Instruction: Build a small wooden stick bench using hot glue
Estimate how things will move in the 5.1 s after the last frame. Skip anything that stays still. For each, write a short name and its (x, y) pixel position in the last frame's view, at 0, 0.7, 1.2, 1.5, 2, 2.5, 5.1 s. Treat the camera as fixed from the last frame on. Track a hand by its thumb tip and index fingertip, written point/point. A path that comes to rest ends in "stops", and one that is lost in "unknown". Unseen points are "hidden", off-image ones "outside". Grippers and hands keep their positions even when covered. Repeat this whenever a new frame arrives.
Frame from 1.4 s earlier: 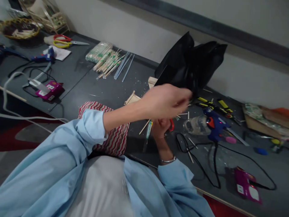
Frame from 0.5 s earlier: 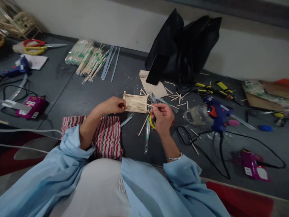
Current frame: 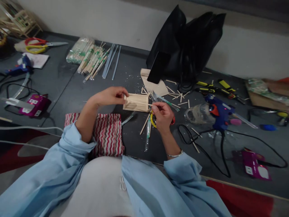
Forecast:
thin wooden stick: (145, 104) (140, 106) (136, 93) (136, 96) (137, 96) (137, 106) (185, 131)
red and white zigzag cloth: (99, 133) (99, 133) (99, 133) (99, 133) (99, 133) (99, 133) (125, 145)
left hand: (127, 101)/(128, 98) (137, 106)/(137, 106) (131, 96)/(131, 97) (130, 99)/(131, 99) (131, 99)/(132, 100) (132, 106)/(133, 107) unknown
right hand: (152, 105)/(152, 105) (150, 106)/(149, 107) (161, 103)/(160, 102) (164, 103)/(162, 102) (163, 104)/(161, 105) (144, 109)/(143, 103) (175, 153)/(170, 149)

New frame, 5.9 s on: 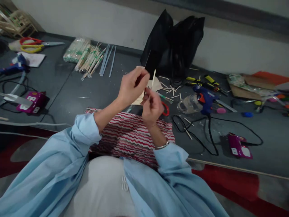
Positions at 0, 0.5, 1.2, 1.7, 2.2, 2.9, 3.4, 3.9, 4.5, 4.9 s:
small wooden stick bench: (138, 100) (138, 100) (138, 100) (138, 100) (133, 95) (134, 95) (136, 88) (134, 84) (135, 92) (135, 93)
thin wooden stick: (154, 79) (145, 86) (142, 81) (145, 86) (135, 95) (133, 97) (145, 88) (141, 89) (135, 90) (136, 90)
left hand: (145, 78)/(144, 85) (131, 85)/(132, 87) (131, 67)/(130, 71) (126, 80)/(126, 86) (124, 91)/(126, 94) (122, 103)/(124, 100) (127, 84)/(127, 81) (122, 77)/(123, 77) (128, 84)/(129, 84) (129, 84)/(130, 85)
right hand: (146, 96)/(144, 88) (143, 101)/(139, 95) (144, 93)/(138, 90) (152, 93)/(148, 90) (143, 96)/(142, 97) (140, 98)/(138, 99) (153, 92)/(150, 91) (129, 107)/(130, 113) (144, 94)/(143, 93) (144, 93)/(143, 93)

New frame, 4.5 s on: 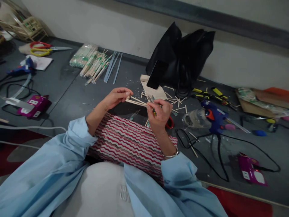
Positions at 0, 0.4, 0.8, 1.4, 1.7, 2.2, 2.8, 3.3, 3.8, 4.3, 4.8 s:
right hand: (148, 105)/(146, 104) (148, 104)/(146, 103) (147, 104)/(145, 104) (149, 108)/(155, 94) (150, 107)/(154, 96) (150, 107)/(152, 98) (150, 106)/(156, 95) (151, 102)/(155, 96) (150, 101)/(152, 100) (152, 102)/(154, 101) (152, 102)/(154, 100)

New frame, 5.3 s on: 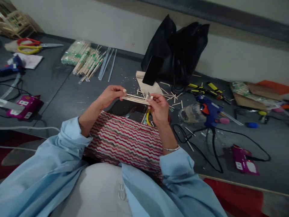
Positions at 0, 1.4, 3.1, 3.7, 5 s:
small wooden stick bench: (137, 99) (134, 102) (131, 91) stops
thin wooden stick: (137, 96) (151, 96) (130, 97) (131, 98) (130, 95)
blue hot glue gun: (209, 110) (209, 110) (209, 110) hidden (164, 103)
left hand: (127, 95)/(126, 95) (123, 105)/(123, 105) (133, 97)/(134, 95) (136, 95)/(136, 95) (134, 95)/(135, 93)
right hand: (147, 99)/(150, 95) (151, 98)/(150, 99) (207, 108)/(219, 113) unknown

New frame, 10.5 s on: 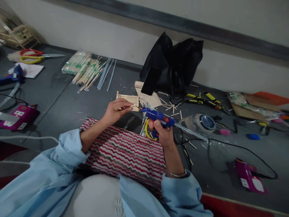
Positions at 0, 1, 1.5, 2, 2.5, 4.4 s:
thin wooden stick: (127, 107) (128, 102) (137, 110) (140, 116) (127, 105) (128, 107)
blue hot glue gun: (158, 119) (160, 117) (164, 116) (162, 115) (157, 118) (156, 121)
left hand: (134, 108)/(134, 107) (129, 100)/(130, 102) (139, 117)/(140, 109) (136, 115)/(139, 111) (131, 106)/(132, 106) (133, 107)/(133, 106)
right hand: (155, 120)/(152, 128) (150, 118)/(149, 121) (149, 114)/(152, 117) (148, 116)/(153, 119) (148, 118)/(147, 122) (149, 122)/(147, 128)

